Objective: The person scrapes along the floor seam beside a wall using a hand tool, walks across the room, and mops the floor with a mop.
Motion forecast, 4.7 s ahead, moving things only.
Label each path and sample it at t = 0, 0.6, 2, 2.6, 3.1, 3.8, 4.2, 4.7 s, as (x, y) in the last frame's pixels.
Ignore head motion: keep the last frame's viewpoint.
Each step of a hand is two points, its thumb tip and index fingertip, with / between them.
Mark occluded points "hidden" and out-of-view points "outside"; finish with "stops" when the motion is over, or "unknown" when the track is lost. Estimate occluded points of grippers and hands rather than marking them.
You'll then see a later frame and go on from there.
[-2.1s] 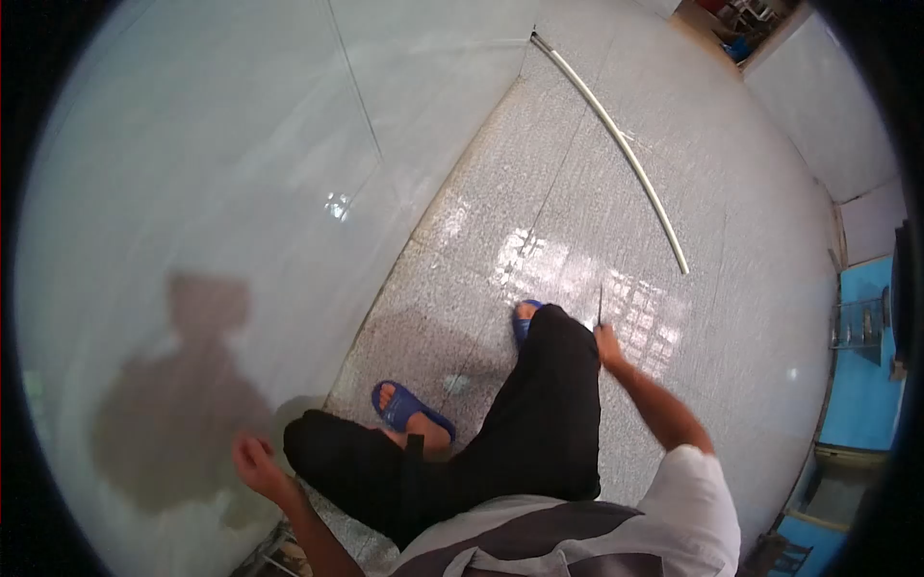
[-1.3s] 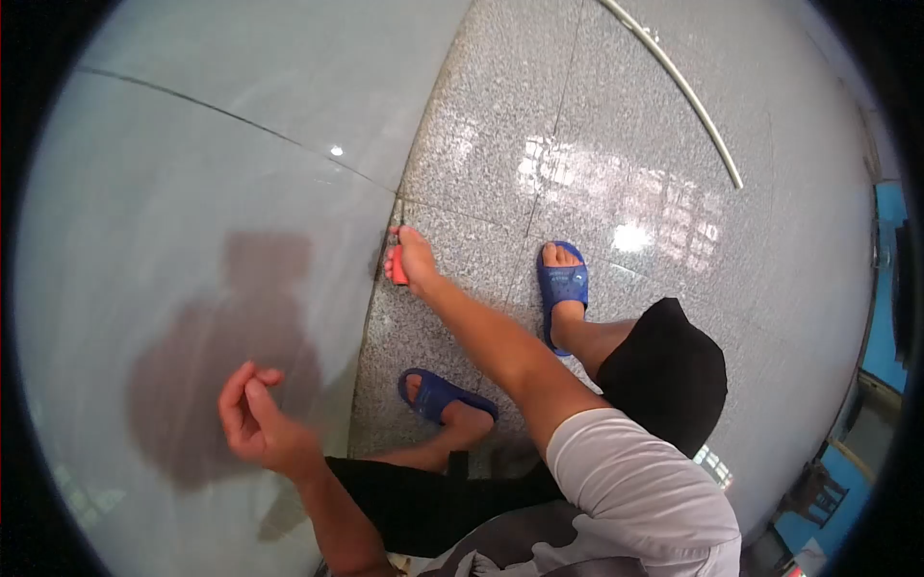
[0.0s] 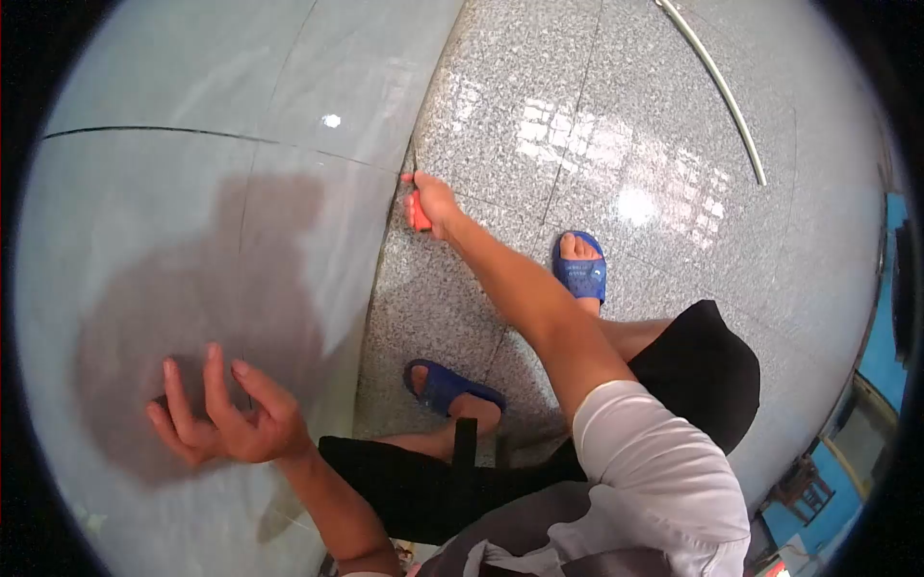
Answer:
red-handled metal scraping tool: (414, 176) (402, 209) (411, 310) (428, 282) (424, 284) (436, 215) (423, 293) (413, 322)
left hand: (223, 367)/(210, 351) (239, 362)/(225, 344) (287, 416)/(268, 394) (274, 441)/(253, 426) (268, 469)/(246, 455) (263, 465)/(240, 452) (258, 466)/(233, 452) (253, 468)/(230, 456)
right hand: (417, 181)/(402, 187) (406, 205)/(392, 212) (417, 316)/(420, 314) (429, 288)/(435, 287) (429, 293)/(439, 286) (450, 232)/(452, 224) (438, 302)/(437, 295) (432, 331)/(430, 324)

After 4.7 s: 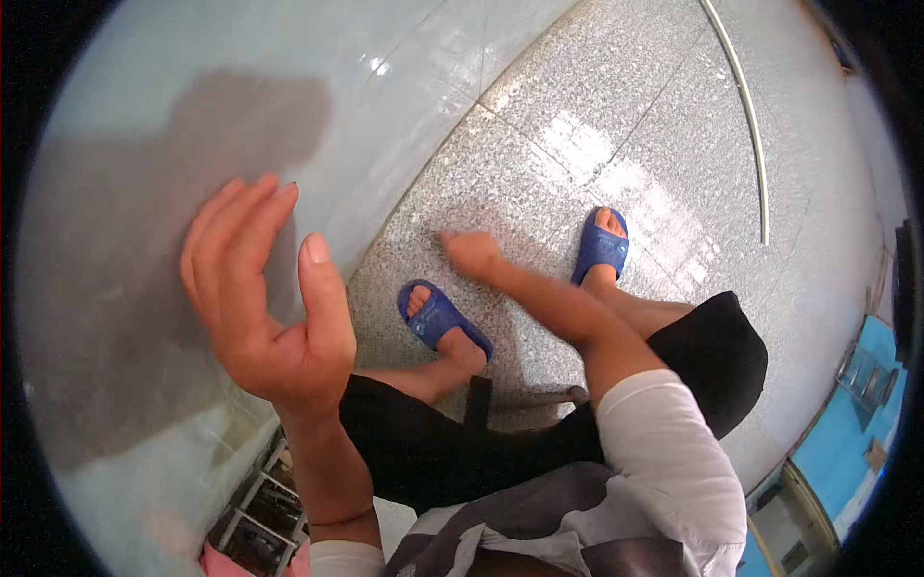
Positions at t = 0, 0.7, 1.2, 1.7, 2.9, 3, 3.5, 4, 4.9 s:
red-handled metal scraping tool: (439, 235) (462, 186) (473, 175) (496, 157) (487, 162) (443, 217) (490, 141) (505, 144) (440, 229)
left hand: (300, 241)/(291, 193) (298, 237)/(292, 184) (298, 236)/(291, 186) (306, 228)/(291, 183) (308, 236)/(290, 190) (308, 229)/(292, 178) (305, 233)/(299, 183) (329, 232)/(318, 183) (341, 224)/(336, 170)
right hand: (455, 250)/(454, 243) (478, 202)/(478, 198) (479, 187)/(483, 186) (499, 176)/(503, 176) (486, 179)/(490, 181) (449, 234)/(451, 229) (492, 157)/(497, 157) (508, 164)/(512, 161) (451, 243)/(454, 240)

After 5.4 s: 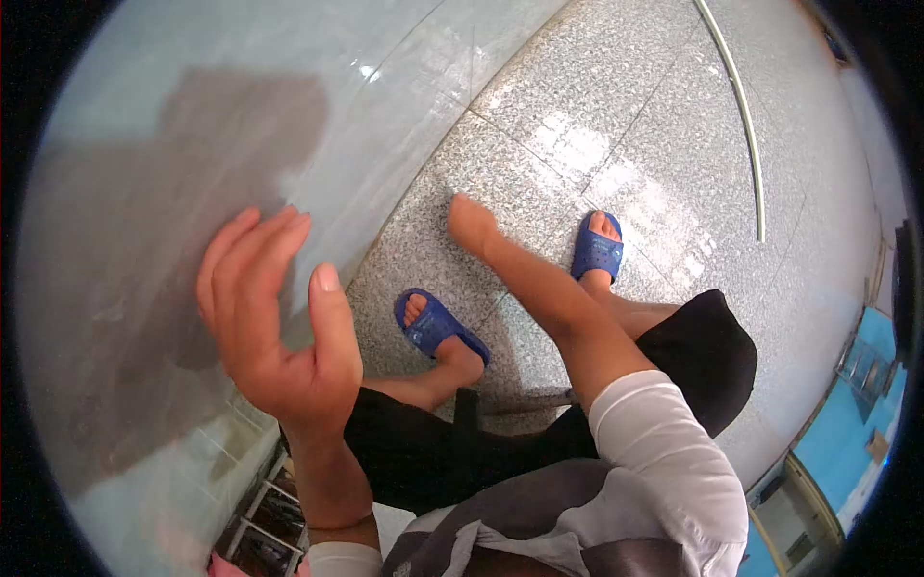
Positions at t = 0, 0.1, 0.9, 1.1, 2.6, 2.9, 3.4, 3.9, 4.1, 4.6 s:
red-handled metal scraping tool: (453, 195) (425, 256) (465, 197) (480, 150) (445, 216) (441, 205) (449, 200) (454, 214) (416, 240) (431, 220)
left hand: (313, 268)/(302, 225) (323, 265)/(315, 214) (325, 269)/(309, 218) (328, 275)/(313, 228) (311, 282)/(296, 230) (280, 289)/(264, 246) (255, 315)/(232, 275) (251, 319)/(233, 280) (251, 316)/(230, 274) (245, 321)/(228, 280)
right hand: (457, 215)/(459, 215) (438, 263)/(441, 263) (465, 216)/(469, 217) (478, 179)/(482, 183) (457, 226)/(461, 224) (445, 225)/(448, 221) (444, 226)/(449, 225) (455, 235)/(462, 233) (414, 261)/(421, 258) (426, 249)/(433, 244)

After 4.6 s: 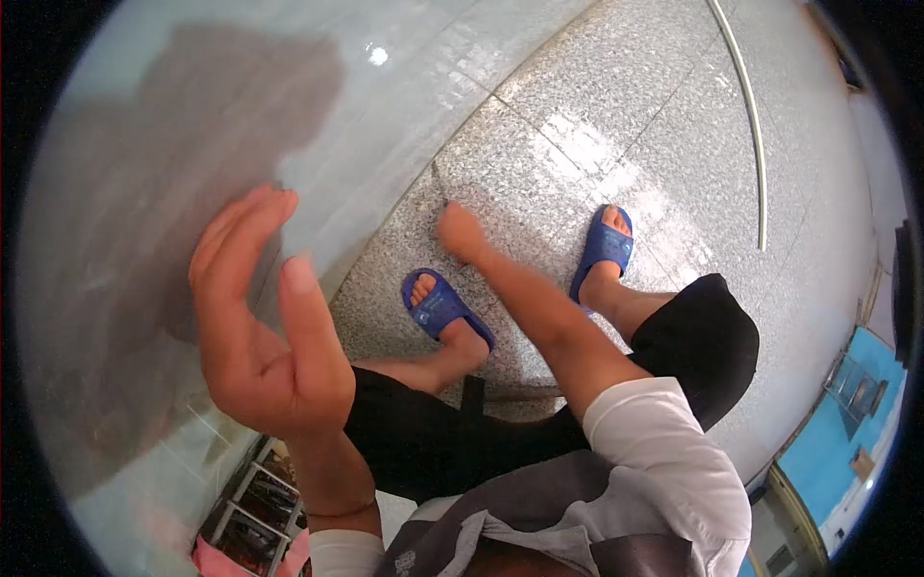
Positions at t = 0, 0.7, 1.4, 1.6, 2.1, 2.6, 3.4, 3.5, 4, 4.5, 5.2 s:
red-handled metal scraping tool: (446, 201) (429, 218) (411, 247) (394, 272) (399, 264) (497, 164) (463, 227) (438, 258) (465, 188) (484, 184) (395, 287)
left hand: (288, 256)/(278, 204) (284, 259)/(279, 207) (310, 241)/(305, 194) (308, 244)/(304, 199) (319, 234)/(316, 190) (316, 243)/(313, 196) (346, 217)/(344, 167) (346, 217)/(342, 172) (342, 221)/(339, 168) (353, 219)/(354, 167) (163, 454)/(122, 424)
right hand: (439, 229)/(446, 225) (423, 245)/(431, 238) (410, 271)/(412, 272) (401, 293)/(404, 287) (396, 285)/(400, 284) (494, 188)/(499, 186) (474, 240)/(476, 237) (453, 263)/(455, 261) (471, 202)/(475, 201) (489, 200)/(490, 199) (406, 304)/(410, 302)

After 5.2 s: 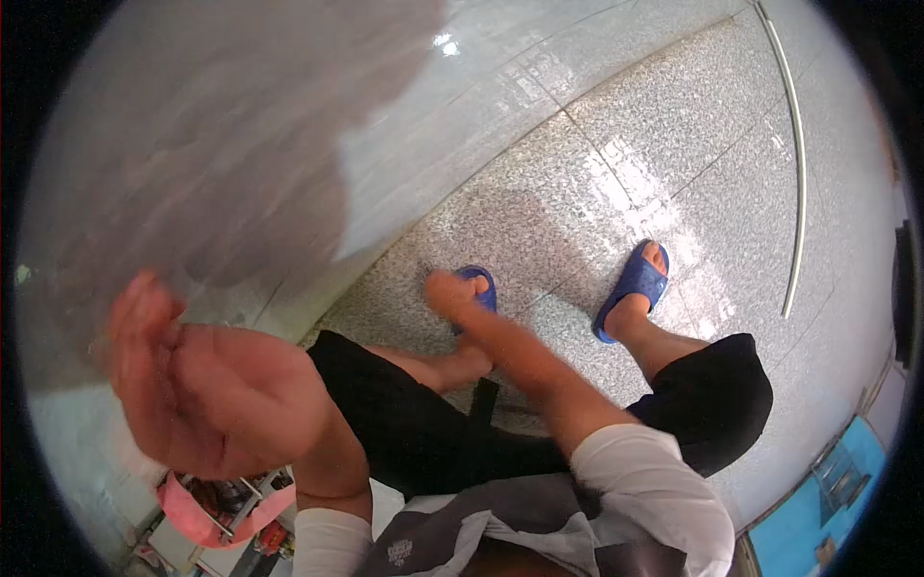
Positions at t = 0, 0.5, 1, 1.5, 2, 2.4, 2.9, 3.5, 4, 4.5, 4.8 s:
red-handled metal scraping tool: (429, 274) (492, 237) (525, 203) (481, 239) (480, 234) (452, 247) (443, 254) (483, 217) (509, 209) (503, 226) (487, 251)
left hand: (173, 379)/(134, 334) (178, 376)/(153, 334) (200, 367)/(172, 327) (254, 321)/(225, 263) (333, 313)/(300, 228) (342, 296)/(312, 217) (347, 291)/(309, 202) (322, 283)/(309, 213) (371, 263)/(367, 185) (362, 252)/(376, 194) (414, 236)/(431, 167)
right hand: (437, 293)/(441, 291) (477, 266)/(483, 261) (520, 222)/(524, 221) (484, 265)/(488, 260) (488, 246)/(496, 242) (458, 265)/(465, 262) (447, 273)/(454, 273) (479, 236)/(484, 235) (515, 217)/(518, 218) (509, 241)/(513, 239) (497, 260)/(502, 260)

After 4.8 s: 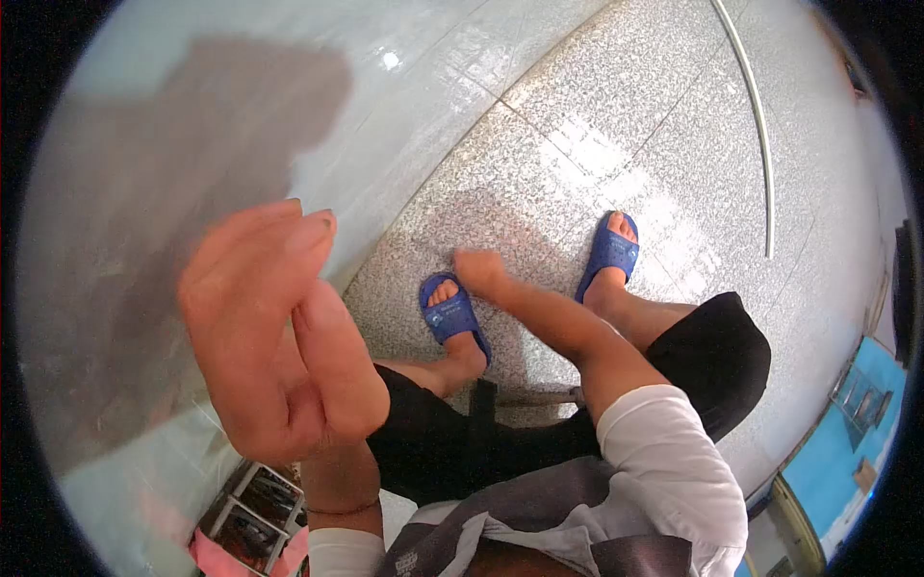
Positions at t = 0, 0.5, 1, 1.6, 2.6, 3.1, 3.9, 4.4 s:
red-handled metal scraping tool: (452, 255) (483, 183) (504, 152) (492, 172) (520, 139) (515, 141) (527, 145) (509, 177)
left hand: (301, 282)/(298, 219) (335, 252)/(346, 187) (359, 243)/(379, 185) (371, 236)/(393, 181) (376, 267)/(405, 211) (373, 269)/(392, 210) (342, 278)/(360, 225) (361, 281)/(382, 222)
right hand: (463, 262)/(468, 261) (490, 197)/(492, 196) (506, 168)/(510, 169) (509, 179)/(509, 179) (523, 163)/(525, 165) (520, 162)/(523, 164) (531, 160)/(534, 162) (518, 186)/(523, 187)

